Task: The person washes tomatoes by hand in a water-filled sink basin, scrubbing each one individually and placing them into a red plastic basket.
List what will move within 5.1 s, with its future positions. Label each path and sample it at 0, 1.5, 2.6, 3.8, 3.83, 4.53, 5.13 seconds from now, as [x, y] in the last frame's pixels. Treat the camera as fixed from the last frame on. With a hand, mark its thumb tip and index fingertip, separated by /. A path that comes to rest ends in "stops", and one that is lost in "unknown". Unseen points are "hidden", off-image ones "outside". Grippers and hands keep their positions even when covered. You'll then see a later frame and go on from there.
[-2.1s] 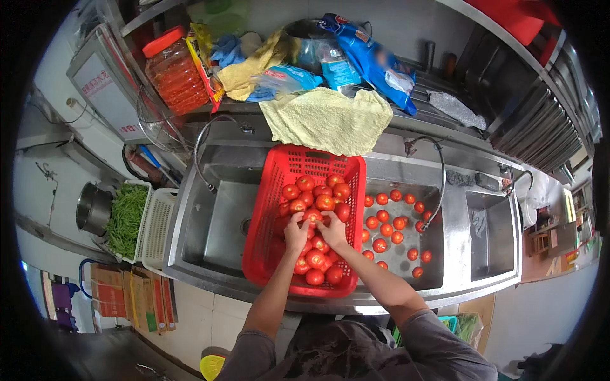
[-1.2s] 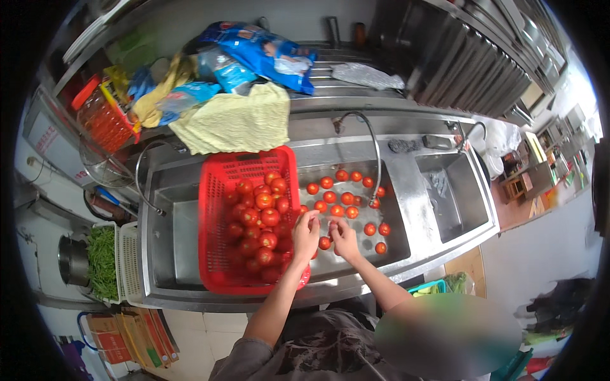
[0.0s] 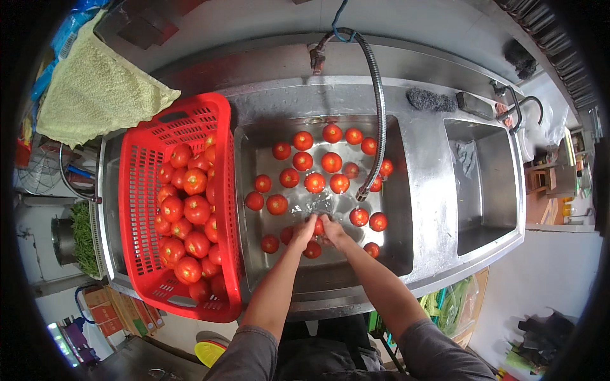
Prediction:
red tomato: [319, 227] [303, 278] [321, 375] [188, 227] [189, 226] [179, 230] [179, 230]
left hand: [314, 212]/[314, 220] [315, 252]/[311, 236] [318, 351]/[306, 324] [185, 227]/[182, 214] [185, 227]/[182, 214] [260, 250]/[264, 238] [312, 208]/[308, 202]
right hand: [321, 215]/[318, 226] [328, 257]/[328, 247] [335, 347]/[331, 316] [197, 234]/[201, 217] [199, 234]/[200, 214] [299, 253]/[299, 240] [357, 212]/[357, 202]

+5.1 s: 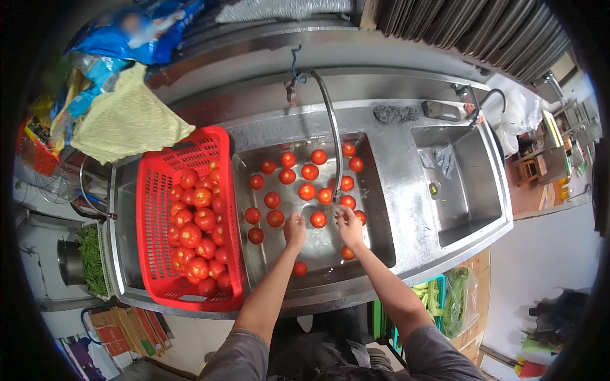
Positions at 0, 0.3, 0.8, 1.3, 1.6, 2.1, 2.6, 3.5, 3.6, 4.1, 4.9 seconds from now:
red tomato: [326, 195] [326, 195] [318, 198] [330, 227] [336, 240] [318, 250] [288, 311] [224, 269] [218, 268] [182, 275] [175, 278]
left hand: [302, 216]/[299, 213] [304, 190]/[293, 190] [311, 194]/[316, 199] [318, 215]/[325, 223] [329, 223]/[328, 224] [306, 229]/[314, 220] [281, 256]/[295, 234] [219, 258]/[221, 248] [215, 259]/[222, 252] [182, 270]/[183, 264] [166, 260]/[172, 254]
right hand: [340, 215]/[340, 207] [328, 190]/[329, 181] [318, 198]/[325, 195] [340, 218]/[340, 219] [344, 227]/[337, 228] [333, 232]/[330, 217] [313, 264]/[308, 234] [230, 258]/[239, 247] [226, 260]/[236, 248] [186, 271]/[195, 258] [196, 278]/[196, 269]

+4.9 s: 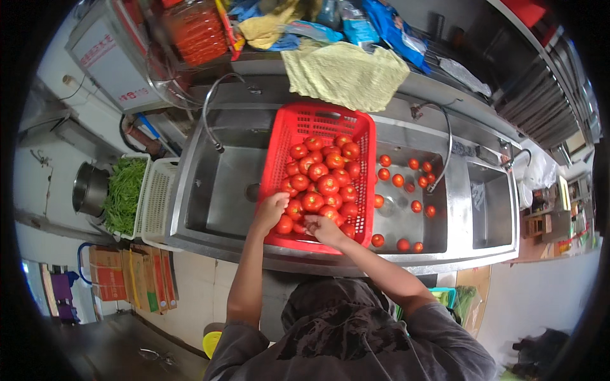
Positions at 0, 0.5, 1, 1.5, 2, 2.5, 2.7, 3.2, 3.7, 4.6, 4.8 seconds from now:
red tomato: [403, 245] [403, 245] [403, 245] [415, 233] [438, 221] [486, 211] [477, 212] [471, 214] [451, 203] [390, 186] [382, 191]
left hand: [283, 204]/[288, 200] [393, 204]/[395, 203] [386, 233]/[387, 231] [391, 240]/[380, 241] [409, 224]/[405, 227] [438, 207]/[431, 204] [435, 205]/[428, 202] [424, 200]/[419, 188] [415, 191]/[408, 188] [369, 185]/[369, 180] [361, 188]/[359, 187]
right hand: [307, 227]/[305, 220] [412, 223]/[405, 219] [425, 240]/[422, 234] [394, 243]/[392, 242] [411, 228]/[408, 225] [445, 210]/[439, 209] [441, 207]/[432, 206] [439, 202]/[428, 202] [428, 192]/[414, 189] [381, 187]/[376, 183] [375, 190]/[368, 186]

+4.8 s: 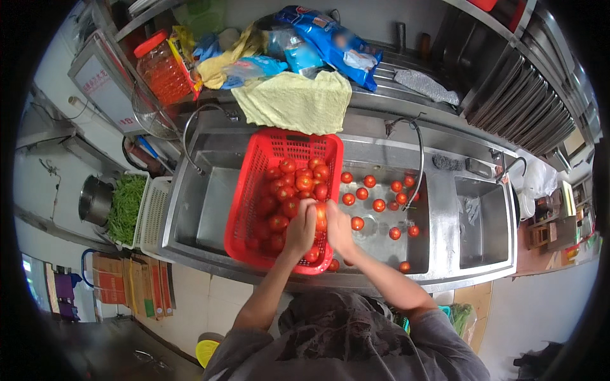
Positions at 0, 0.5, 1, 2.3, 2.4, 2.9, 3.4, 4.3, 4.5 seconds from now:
red tomato: [320, 216] [306, 230] [305, 223] [296, 223] [296, 223] [296, 223] [296, 223] hidden hidden
red tomato: [379, 205] [379, 205] [379, 205] [379, 205] [379, 205] [380, 243] [391, 246] [395, 228] [395, 230]
left hand: [309, 211]/[312, 210] [302, 227]/[297, 219] [298, 224]/[296, 215] [373, 208]/[365, 204] [375, 205]/[367, 204] [375, 237]/[372, 241] [378, 243]/[380, 246] [380, 215]/[381, 210] [374, 205]/[377, 196]
right hand: [325, 214]/[322, 209] [312, 226]/[318, 220] [316, 229]/[318, 219] [387, 215]/[389, 209] [382, 214]/[385, 208] [378, 239]/[377, 241] [386, 245]/[383, 246] [397, 220]/[391, 212] [398, 215]/[388, 203]

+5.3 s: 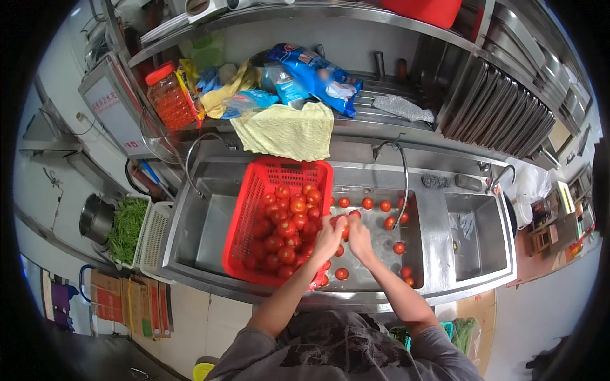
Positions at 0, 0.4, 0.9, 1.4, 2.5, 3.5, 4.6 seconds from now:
red tomato: [344, 227] [312, 244] [302, 244] hidden hidden hidden hidden
red tomato: [363, 246] [363, 246] [363, 246] [363, 246] [363, 246] [371, 272] [394, 232]
left hand: [342, 223]/[335, 221] [307, 238]/[305, 235] [295, 243]/[292, 237] [309, 243]/[309, 237] [357, 260]/[349, 259] [361, 277]/[357, 281] [377, 225]/[377, 226]
right hand: [353, 222]/[349, 222] [318, 240]/[318, 239] [307, 246]/[315, 239] [322, 251]/[322, 244] [376, 259]/[376, 256] [368, 277]/[368, 276] [394, 230]/[384, 227]

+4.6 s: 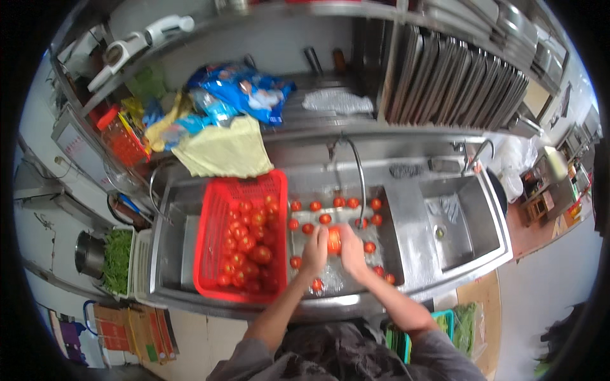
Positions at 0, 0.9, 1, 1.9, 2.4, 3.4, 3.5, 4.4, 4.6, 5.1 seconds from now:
red tomato: [334, 240] [318, 252] [318, 258] [233, 266] [231, 276] [226, 280] stops
red tomato: [360, 222] [360, 222] [360, 222] [360, 222] [360, 222] [360, 222] [360, 222] [360, 222] [361, 226] [348, 265]
left hand: [323, 232]/[327, 231] [312, 240]/[318, 230] [311, 237]/[316, 229] [225, 260]/[234, 261] [228, 273]/[228, 268] [285, 255]/[290, 253] [301, 256]/[307, 255] [351, 229]/[348, 229] [357, 225]/[355, 226] [346, 262]/[344, 264]
right hand: [344, 234]/[336, 231] [334, 243]/[326, 235] [333, 240]/[324, 233] [238, 263]/[245, 264] [235, 275]/[242, 273] [303, 263]/[300, 263] [322, 264]/[319, 265] [364, 226]/[365, 219] [362, 226]/[364, 223] [348, 264]/[348, 263]

